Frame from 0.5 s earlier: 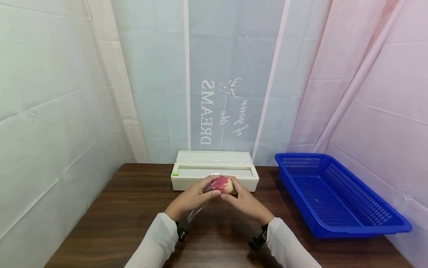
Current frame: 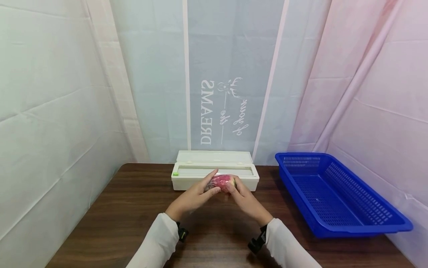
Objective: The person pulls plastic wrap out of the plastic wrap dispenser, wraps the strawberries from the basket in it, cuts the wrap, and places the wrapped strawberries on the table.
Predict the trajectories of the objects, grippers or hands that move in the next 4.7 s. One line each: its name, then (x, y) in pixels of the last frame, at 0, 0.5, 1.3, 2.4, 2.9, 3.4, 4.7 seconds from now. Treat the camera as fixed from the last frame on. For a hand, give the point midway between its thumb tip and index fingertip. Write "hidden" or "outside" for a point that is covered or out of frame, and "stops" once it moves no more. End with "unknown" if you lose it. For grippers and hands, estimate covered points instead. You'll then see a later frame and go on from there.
right hand: (229, 184) (231, 181) (233, 175) (225, 178) (222, 180) (226, 182) (225, 182)

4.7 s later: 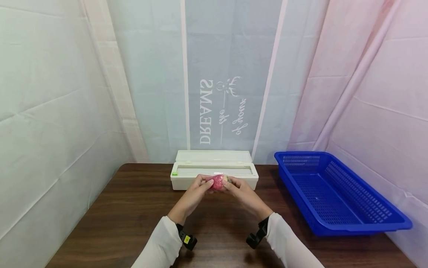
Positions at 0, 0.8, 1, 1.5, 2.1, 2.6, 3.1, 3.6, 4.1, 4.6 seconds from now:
strawberry in clear plastic wrap: (219, 182) (218, 181) (216, 183) (216, 184) (217, 184) (216, 183) (217, 185) (217, 193) (217, 198) hidden
left hand: (216, 180) (219, 179) (222, 185) (219, 187) (217, 186) (213, 185) (214, 189) (213, 198) (212, 203) unknown
right hand: (224, 182) (225, 178) (224, 179) (223, 182) (225, 182) (225, 184) (226, 188) (226, 196) (226, 199) unknown

